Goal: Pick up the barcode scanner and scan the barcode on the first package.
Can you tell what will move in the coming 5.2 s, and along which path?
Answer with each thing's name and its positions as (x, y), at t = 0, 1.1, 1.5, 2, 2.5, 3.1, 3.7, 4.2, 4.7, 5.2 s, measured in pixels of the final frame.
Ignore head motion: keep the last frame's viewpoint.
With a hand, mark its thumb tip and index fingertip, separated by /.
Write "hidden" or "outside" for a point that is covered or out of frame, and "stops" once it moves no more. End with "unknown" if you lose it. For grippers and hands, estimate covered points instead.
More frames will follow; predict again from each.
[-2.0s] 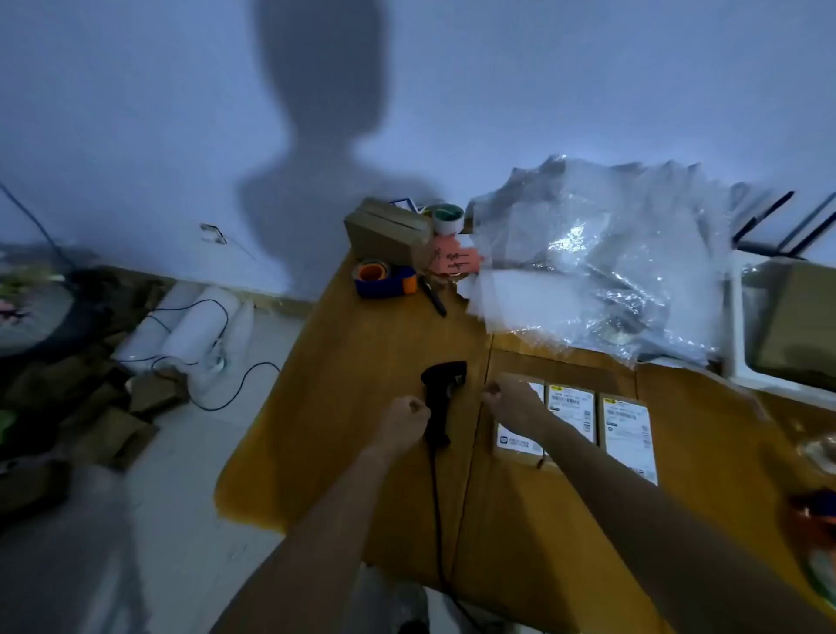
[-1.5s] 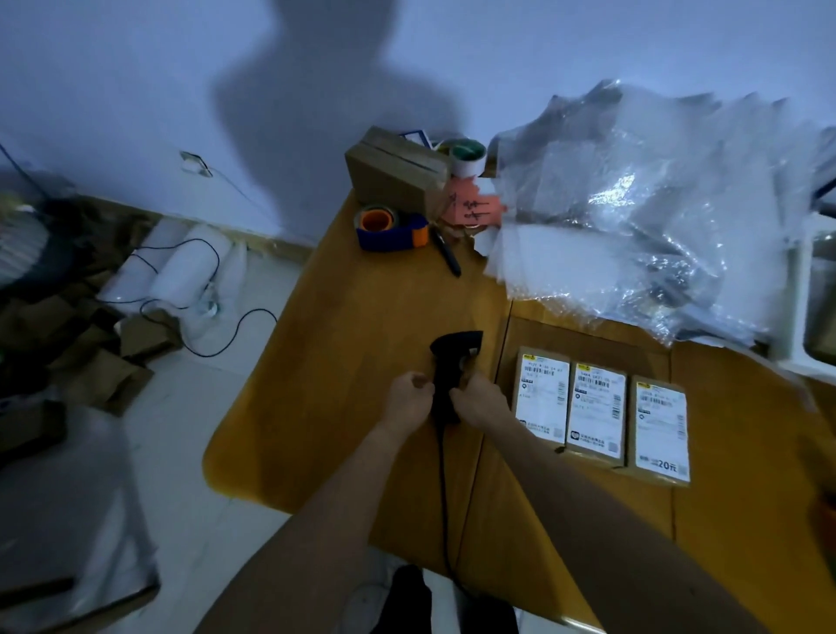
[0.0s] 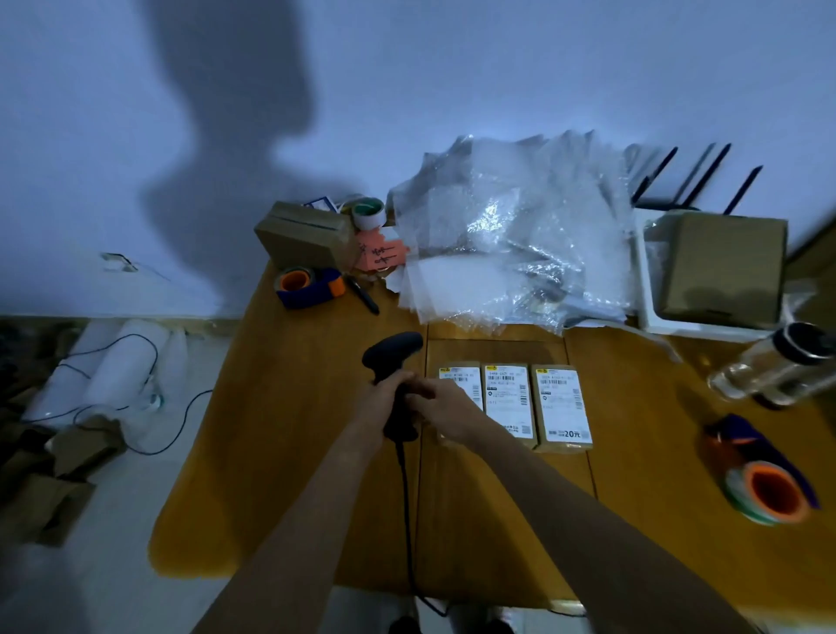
black corded barcode scanner: (391, 376) (410, 413) (385, 427) (376, 435) (370, 425) (423, 376) (442, 358) (443, 363) (445, 372) (439, 371)
small cardboard package with white label: (460, 399) (459, 403) (437, 422) (427, 422) (420, 408) (493, 367) (542, 340) (547, 346) stops
left hand: (413, 375)/(418, 384) (429, 407)/(431, 413) (403, 424)/(406, 432) (396, 440)/(395, 440) (394, 428)/(390, 429) (451, 369)/(456, 382) (478, 355)/(473, 370) (475, 359)/(468, 378) (478, 368)/(468, 386) (472, 366)/(462, 387)
right hand: (411, 395)/(401, 391) (481, 415)/(477, 407) (463, 422)/(462, 418) (441, 448)/(442, 436) (428, 439)/(448, 417) (482, 388)/(490, 379) (519, 357)/(529, 348) (525, 361)/(536, 340) stops

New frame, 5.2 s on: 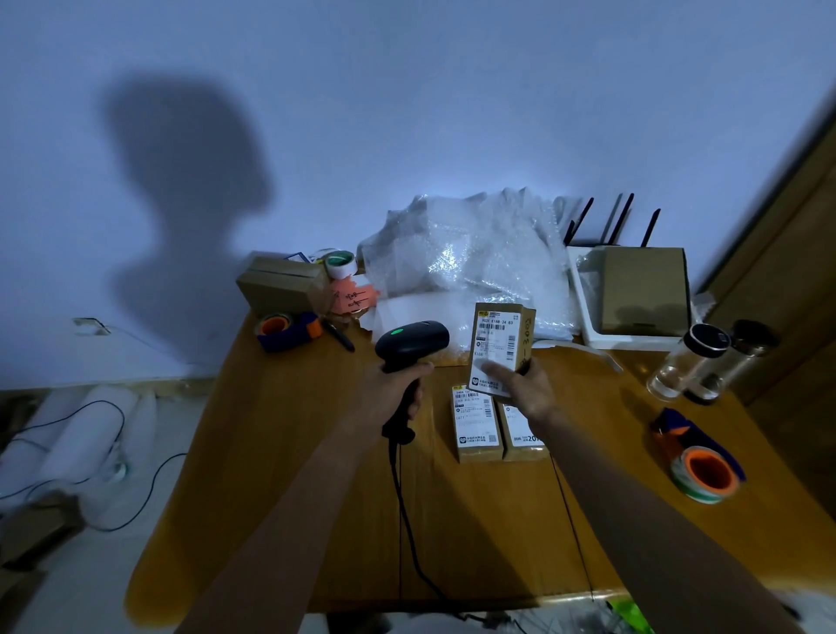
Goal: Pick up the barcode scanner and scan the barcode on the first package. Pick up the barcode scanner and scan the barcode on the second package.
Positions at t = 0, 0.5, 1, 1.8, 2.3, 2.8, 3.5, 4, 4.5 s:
black corded barcode scanner: (406, 373) (386, 379) (352, 407) (346, 426) (354, 425) (376, 419) (386, 418) (381, 422) (376, 424)
small cardboard package with white label: (499, 350) (470, 362) (419, 405) (419, 420) (421, 423) stops
left hand: (434, 368)/(426, 387) (413, 376)/(409, 386) (376, 399)/(371, 411) (369, 420)/(365, 431) (377, 418)/(373, 429) (399, 415)/(395, 427) (408, 415)/(406, 428) (404, 420)/(401, 432) (401, 420)/(396, 430)
right hand: (477, 367)/(491, 354) (459, 381)/(466, 375) (420, 412)/(422, 428) (416, 437)/(416, 448) (421, 444)/(420, 455) (441, 454)/(444, 470) (461, 439)/(490, 406) (453, 438)/(492, 409) (454, 436)/(496, 409)

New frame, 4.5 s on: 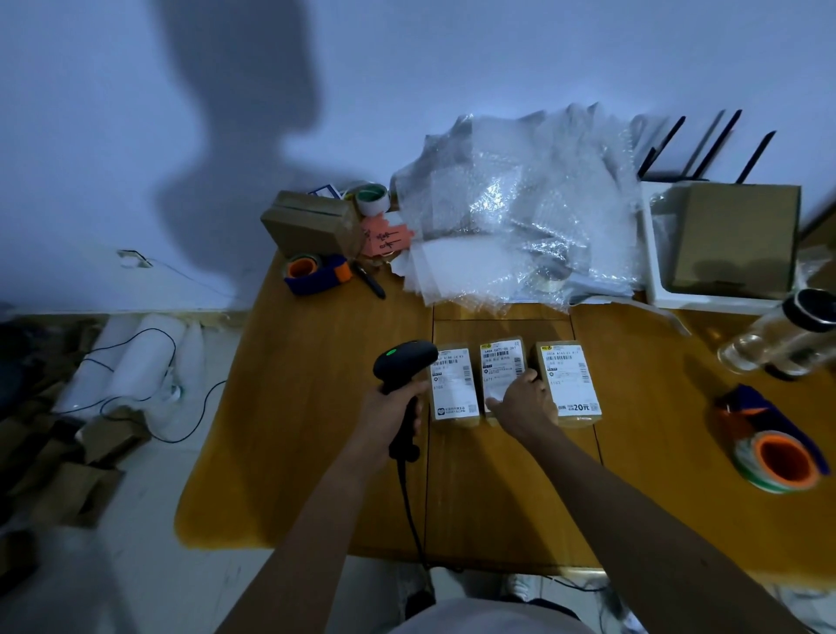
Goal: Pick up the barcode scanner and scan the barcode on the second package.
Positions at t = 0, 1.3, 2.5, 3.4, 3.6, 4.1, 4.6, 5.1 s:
black corded barcode scanner: (404, 390) (415, 399) (452, 295) (449, 342) (445, 351) (439, 348) (435, 350) (413, 367)
small cardboard package with white label: (503, 375) (509, 419) (563, 279) (566, 310) (564, 315) (565, 312) (548, 315) (509, 368)
left hand: (431, 387)/(425, 397) (441, 397)/(438, 409) (488, 298)/(477, 312) (484, 352)/(481, 358) (479, 355)/(468, 369) (469, 358)/(455, 372) (467, 354)/(451, 372) (444, 365)/(436, 378)
right hand: (488, 399)/(536, 373) (500, 447)/(515, 439) (550, 311)/(563, 300) (538, 332)/(560, 304) (536, 334)/(557, 306) (538, 329)/(560, 305) (525, 340)/(543, 329) (512, 377)/(513, 383)

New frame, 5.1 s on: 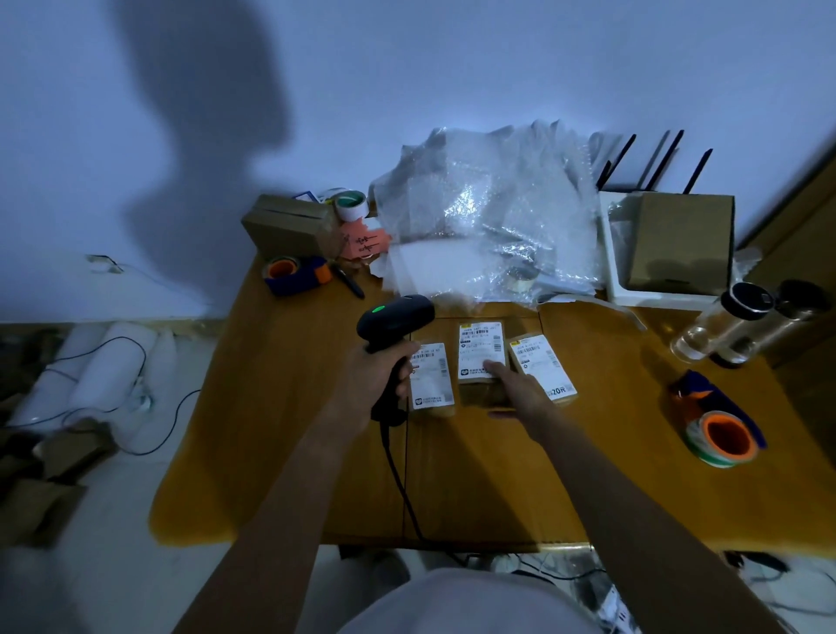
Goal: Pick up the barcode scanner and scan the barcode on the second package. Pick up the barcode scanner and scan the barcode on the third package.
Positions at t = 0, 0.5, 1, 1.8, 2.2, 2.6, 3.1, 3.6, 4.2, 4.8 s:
black corded barcode scanner: (392, 349) (383, 360) (384, 360) (386, 360) (396, 359) (423, 354) (430, 359) (434, 364) (437, 352) (429, 307)
small cardboard package with white label: (481, 354) (477, 372) (472, 373) stops
small cardboard package with label marked 20: (542, 369) (542, 369) (542, 369) (542, 369) (542, 369) (535, 371) (531, 371) (529, 382) (543, 374) (540, 288)
left hand: (421, 347)/(413, 359) (411, 356)/(401, 373) (412, 356)/(403, 370) (413, 357)/(405, 372) (423, 353)/(415, 368) (449, 353)/(439, 363) (455, 358)/(450, 365) (461, 365)/(453, 375) (467, 351)/(454, 365) (467, 305)/(453, 324)
right hand: (485, 364)/(486, 372) (482, 380)/(482, 392) (481, 385)/(496, 393) (478, 396)/(491, 389) (483, 387)/(491, 385) (527, 362)/(548, 347) (521, 385)/(561, 372) (512, 390)/(542, 394) (530, 391)/(538, 389) (519, 309)/(528, 302)

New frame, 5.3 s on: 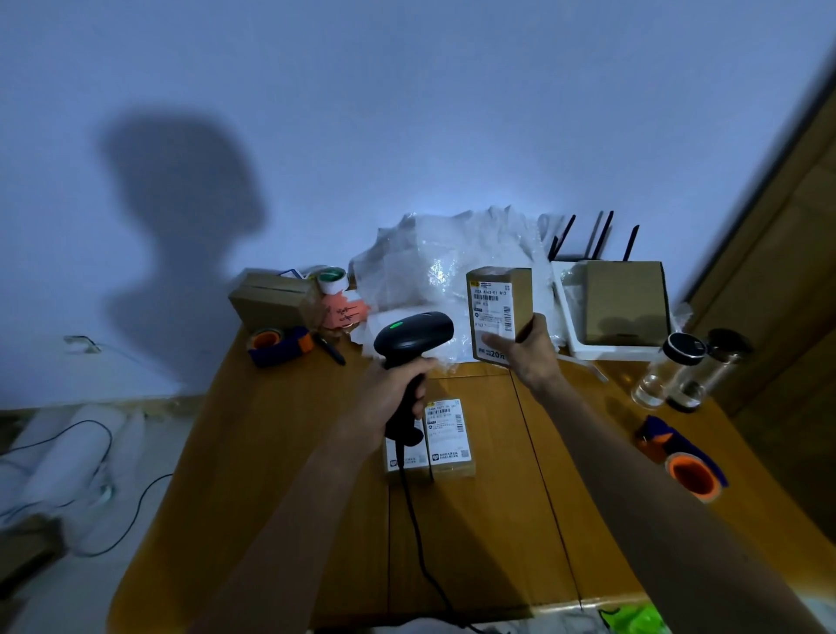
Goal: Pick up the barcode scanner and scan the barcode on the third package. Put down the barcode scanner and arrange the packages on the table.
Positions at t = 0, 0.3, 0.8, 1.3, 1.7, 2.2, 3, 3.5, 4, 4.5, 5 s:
black corded barcode scanner: (409, 367) (408, 371) (408, 372) (406, 383) (407, 395) (406, 408) (382, 441) (357, 434) (351, 418) (337, 422) (340, 430)
small cardboard package with label marked 20: (498, 316) (496, 321) (497, 324) (509, 354) (514, 403) (507, 423) (495, 434) stops
left hand: (441, 364)/(429, 382) (436, 368)/(425, 387) (437, 368)/(427, 385) (433, 380)/(424, 393) (434, 394)/(427, 404) (434, 405)/(424, 416) (408, 433)/(406, 443) (379, 423)/(380, 436) (360, 409)/(367, 416) (340, 414)/(341, 429) (339, 442)/(330, 434)
right hand: (485, 339)/(514, 322) (483, 342)/(511, 326) (484, 348)/(511, 331) (498, 367)/(522, 364) (511, 410)/(519, 415) (505, 430)/(512, 435) (496, 434)/(507, 439) (496, 438)/(527, 427) (401, 425)/(400, 430) (342, 460)/(351, 429) (340, 460)/(352, 438)

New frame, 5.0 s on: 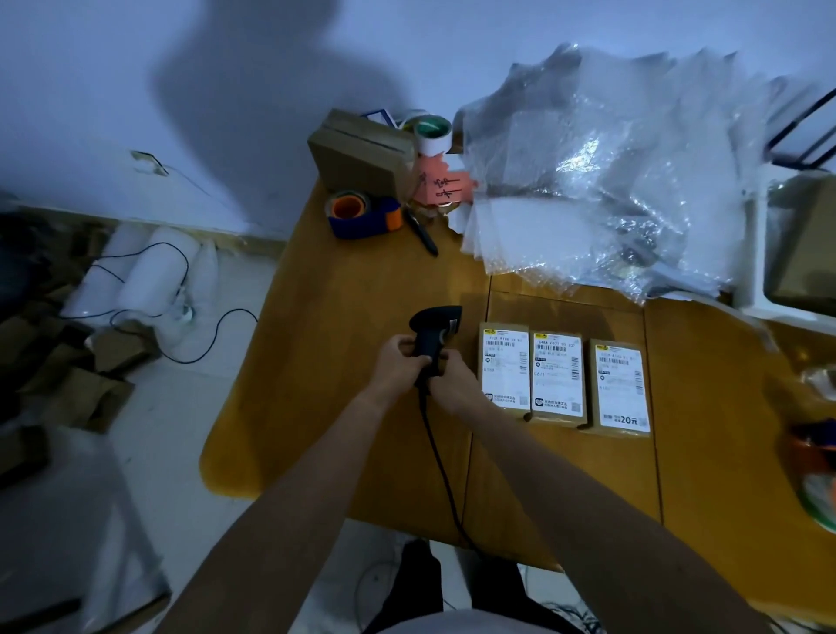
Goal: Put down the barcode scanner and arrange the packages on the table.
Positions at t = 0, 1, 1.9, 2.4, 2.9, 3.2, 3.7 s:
small cardboard package with white label: (506, 369) (506, 369) (501, 367) (504, 369) (527, 371) stops
small cardboard package with white label: (558, 376) (558, 376) (558, 376) (558, 377) (582, 380) stops
left hand: (428, 357)/(416, 342) (424, 360)/(413, 343) (498, 383)/(475, 361) (503, 391)/(486, 371) (529, 397)/(513, 378) (523, 396)/(509, 372) (516, 396)/(501, 377)
right hand: (429, 379)/(441, 353) (437, 374)/(432, 363) (585, 385)/(611, 352) (604, 404)/(631, 396) (628, 405)/(660, 387) (622, 406)/(651, 389) (618, 409)/(649, 408)

